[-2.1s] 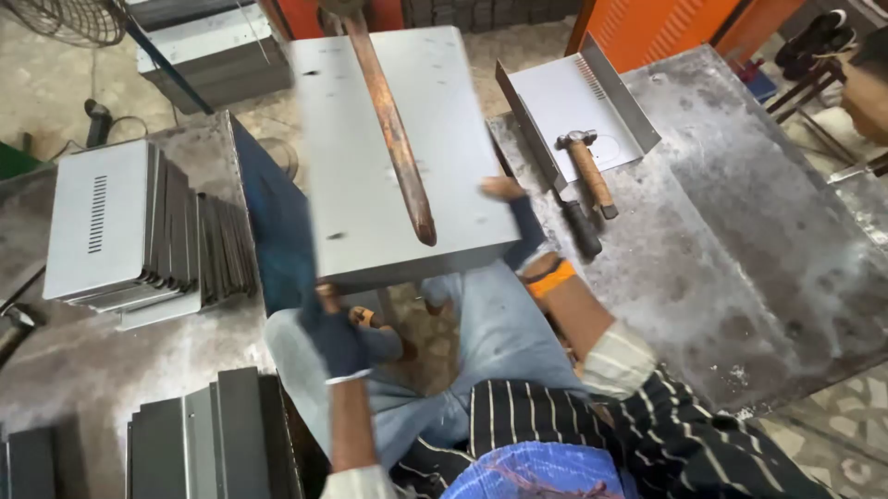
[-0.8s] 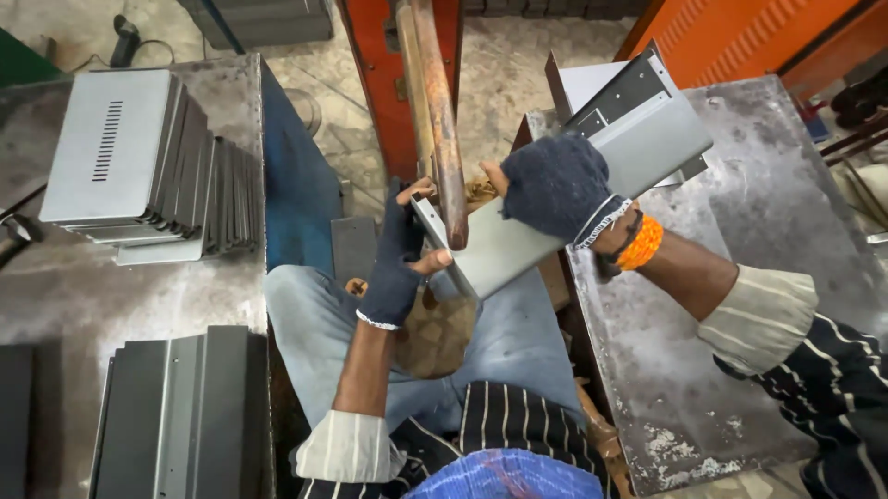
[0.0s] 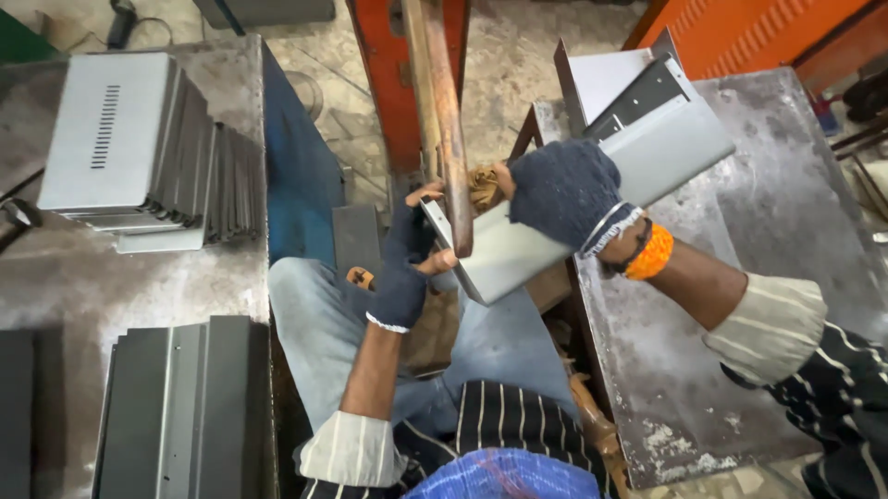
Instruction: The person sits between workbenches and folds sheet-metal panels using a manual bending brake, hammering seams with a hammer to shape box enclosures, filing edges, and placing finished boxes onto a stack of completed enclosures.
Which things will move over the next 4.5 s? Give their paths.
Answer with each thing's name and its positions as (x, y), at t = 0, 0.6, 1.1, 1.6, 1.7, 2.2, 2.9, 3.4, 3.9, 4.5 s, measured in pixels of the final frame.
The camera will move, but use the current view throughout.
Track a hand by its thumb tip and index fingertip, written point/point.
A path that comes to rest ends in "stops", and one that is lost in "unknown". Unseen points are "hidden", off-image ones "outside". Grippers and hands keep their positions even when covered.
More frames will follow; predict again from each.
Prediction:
grey sheet-metal box with vented ends: (576, 187) (561, 158) (564, 175) (539, 305) (473, 338) (463, 355) (312, 203) (304, 204) (312, 202) (320, 196)
left hand: (459, 259)/(438, 196) (445, 218)/(423, 162) (367, 201)/(423, 176) (326, 244)/(369, 221) (305, 263)/(348, 239) (373, 263)/(382, 292) (407, 177)/(381, 185) (401, 170)/(376, 183) (405, 170)/(381, 183) (406, 185)/(387, 188)
right hand: (493, 177)/(527, 195) (483, 144)/(513, 158) (489, 158)/(520, 176) (491, 235)/(511, 250) (524, 241)/(536, 269) (603, 234)/(548, 234) (456, 268)/(479, 201) (453, 269)/(478, 204) (459, 266)/(483, 201) (464, 265)/(499, 186)

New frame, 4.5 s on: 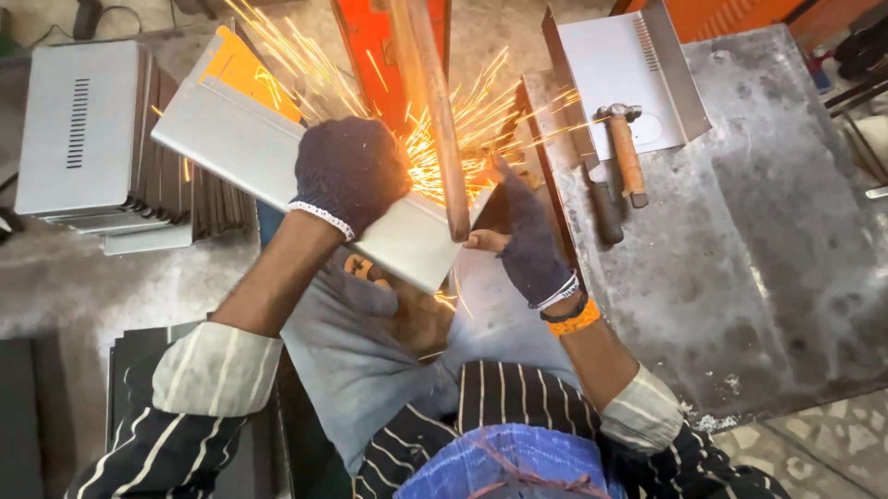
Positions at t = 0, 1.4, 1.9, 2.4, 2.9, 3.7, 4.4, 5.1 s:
grey sheet-metal box with vented ends: (319, 169) (348, 216) (540, 358) (826, 182) (800, 195) (753, 210) stops
folded grey enclosure body with keyholes: (146, 374) (146, 374) (146, 374) (146, 374) (146, 374) (146, 374) (88, 469) hidden
left hand: (400, 166)/(382, 170) (430, 182)/(406, 194) (678, 327)/(646, 355) (743, 256)/(736, 237) (649, 268)/(634, 279) (272, 302)/(258, 306) (228, 382)/(208, 383) (241, 309)/(205, 273)
right hand: (463, 243)/(493, 163) (494, 263)/(525, 183) (742, 244)/(715, 285) (852, 139)/(846, 186) (697, 203)/(735, 178) (315, 347)/(299, 315) (237, 381)/(161, 348) (165, 395)/(260, 192)

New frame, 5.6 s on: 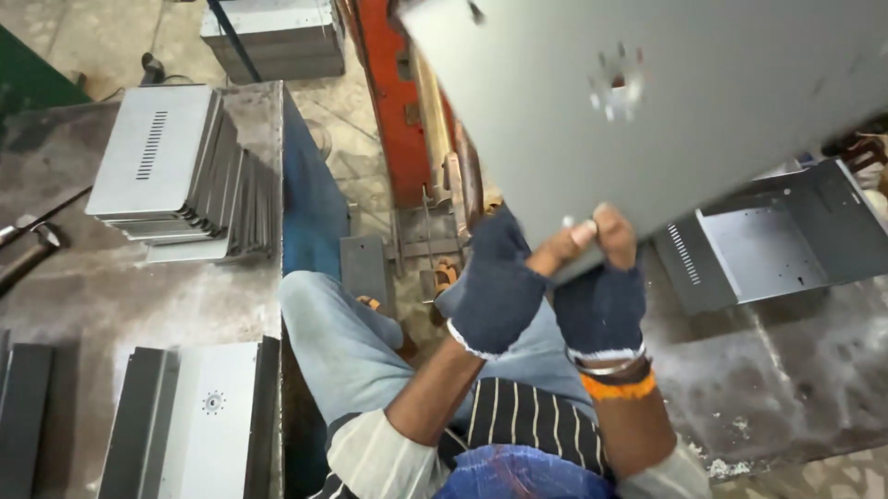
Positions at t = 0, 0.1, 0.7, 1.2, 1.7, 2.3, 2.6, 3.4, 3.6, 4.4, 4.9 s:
folded grey enclosure body with keyholes: (624, 97) (654, 149) (512, 186) (496, 176) (502, 176) (496, 172) (501, 176) (510, 144) (520, 125) (520, 104) (518, 104)
grey vented end panel: (150, 148) (150, 148) (150, 148) (161, 135) (135, 128) (336, 269) (419, 278) (416, 240) (416, 207) (412, 187) (410, 185)
left hand: (586, 233)/(574, 238) (590, 262)/(585, 257) (477, 285)/(485, 285) (198, 136)/(99, 122) (102, 121)/(45, 122) (356, 268)/(379, 262) (395, 270)/(432, 287) (474, 298)/(405, 228) (489, 279)/(412, 201) (486, 256)/(409, 177) (483, 253)/(409, 177)
right hand: (597, 232)/(621, 209) (617, 258)/(613, 242) (508, 275)/(498, 259) (486, 302)/(494, 267) (516, 278)/(506, 266) (506, 269)/(498, 257) (493, 302)/(496, 271) (502, 274)/(496, 244) (506, 216)/(495, 213) (495, 217)/(494, 189) (506, 195)/(507, 184)

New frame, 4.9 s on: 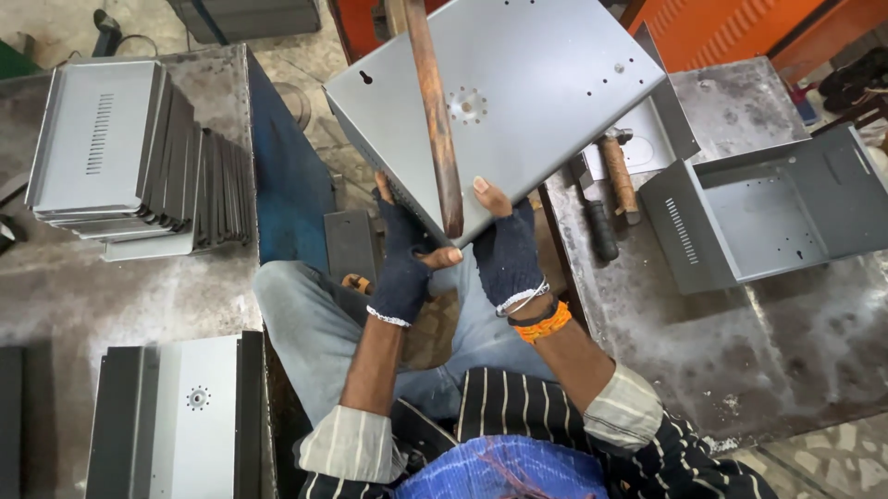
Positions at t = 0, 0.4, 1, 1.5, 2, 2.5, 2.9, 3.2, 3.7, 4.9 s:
folded grey enclosure body with keyholes: (490, 101) (489, 101) (466, 153) (464, 142) (475, 128) (470, 127) (463, 132) (460, 139) (468, 133) (494, 123)
grey vented end panel: (382, 173) (381, 186) (447, 272) (467, 260) (471, 252) (470, 250) (469, 254) (464, 259) (469, 257) (489, 242)
left hand: (464, 258)/(376, 172) (458, 260)/(374, 177) (347, 230)/(323, 187) (366, 242)/(379, 220) (373, 241)/(383, 217) (335, 240)/(329, 204) (348, 249)/(338, 213) (365, 262)/(359, 199) (377, 247)/(388, 218) (405, 238)/(415, 217)
right hand: (486, 191)/(486, 176) (484, 202)/(472, 190) (538, 212)/(518, 201) (559, 174)/(533, 172) (560, 175)/(543, 175) (558, 168)/(543, 172) (552, 167)/(527, 170) (554, 167)/(526, 169) (550, 208)/(554, 175) (588, 164)/(574, 127)

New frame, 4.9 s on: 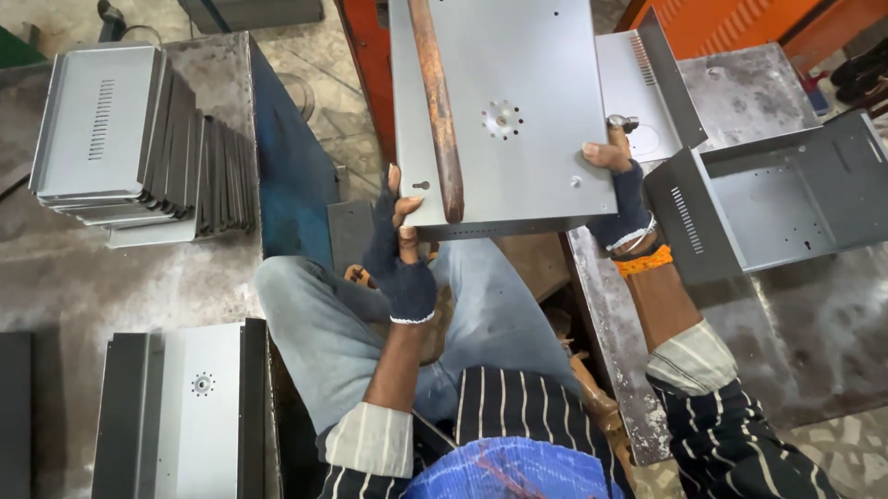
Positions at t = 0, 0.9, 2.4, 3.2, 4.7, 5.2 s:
folded grey enclosure body with keyholes: (499, 108) (508, 100) (429, 121) (412, 115) (470, 220) (464, 239)
grey vented end panel: (493, 229) (519, 223) (442, 248) (415, 243) (429, 286) (423, 297)
ball-peen hammer with wooden handle: (619, 141) (619, 141) (619, 141) (619, 141) (627, 156) (575, 362)
left hand: (408, 222)/(419, 202) (433, 223)/(437, 198) (351, 253)/(350, 228) (328, 248)/(334, 252) (428, 225)/(392, 239) (422, 236)/(394, 243)
right hand: (594, 151)/(580, 115) (605, 132)/(579, 126) (532, 156)/(511, 151) (505, 159)/(488, 156) (613, 174)/(629, 171) (558, 323)/(554, 292)

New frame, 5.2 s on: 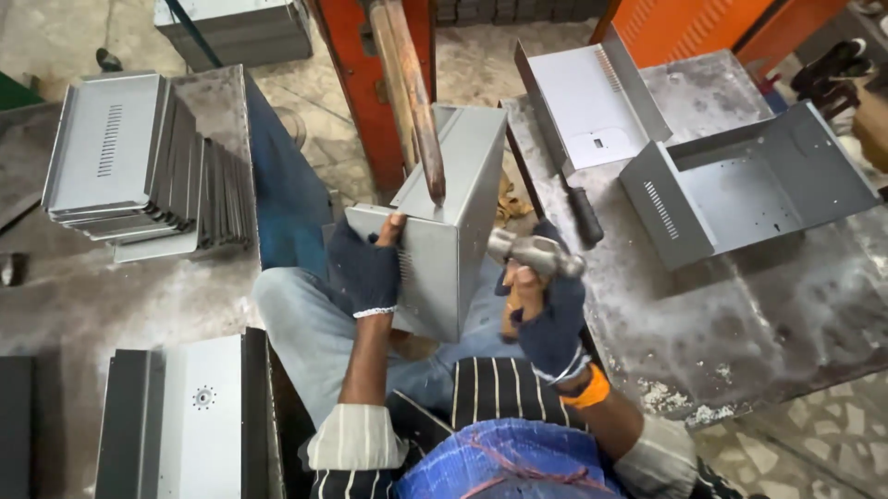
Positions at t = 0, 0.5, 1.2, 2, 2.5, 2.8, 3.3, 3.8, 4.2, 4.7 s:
folded grey enclosure body with keyholes: (441, 215) (444, 213) (463, 195) (385, 131) (380, 133) (377, 140) (377, 137) (415, 136) (468, 184) (490, 190)
grey vented end panel: (407, 270) (409, 271) (413, 256) (362, 229) (370, 236) (372, 243) (377, 241) (385, 228) (415, 241) (415, 217)
ball-peen hammer with wooden handle: (527, 277) (518, 259) (533, 256) (509, 209) (523, 225) (524, 235) (521, 243) (585, 139) (584, 129) (582, 110)
left hand: (402, 211)/(378, 223) (403, 211)/(379, 226) (347, 221)/(382, 210) (308, 230)/(350, 200) (333, 246)/(355, 211) (327, 253)/(356, 211) (328, 260)/(340, 206) (324, 231)/(364, 194) (357, 191)/(389, 192) (383, 159)/(392, 171)
right hand: (523, 268)/(519, 244) (503, 246)/(499, 228) (512, 250)/(505, 233) (472, 214)/(489, 194) (496, 214)/(500, 207) (518, 212)/(503, 212) (519, 210)/(504, 224) (574, 130)/(583, 135) (529, 86)/(533, 57) (448, 127)/(481, 150)

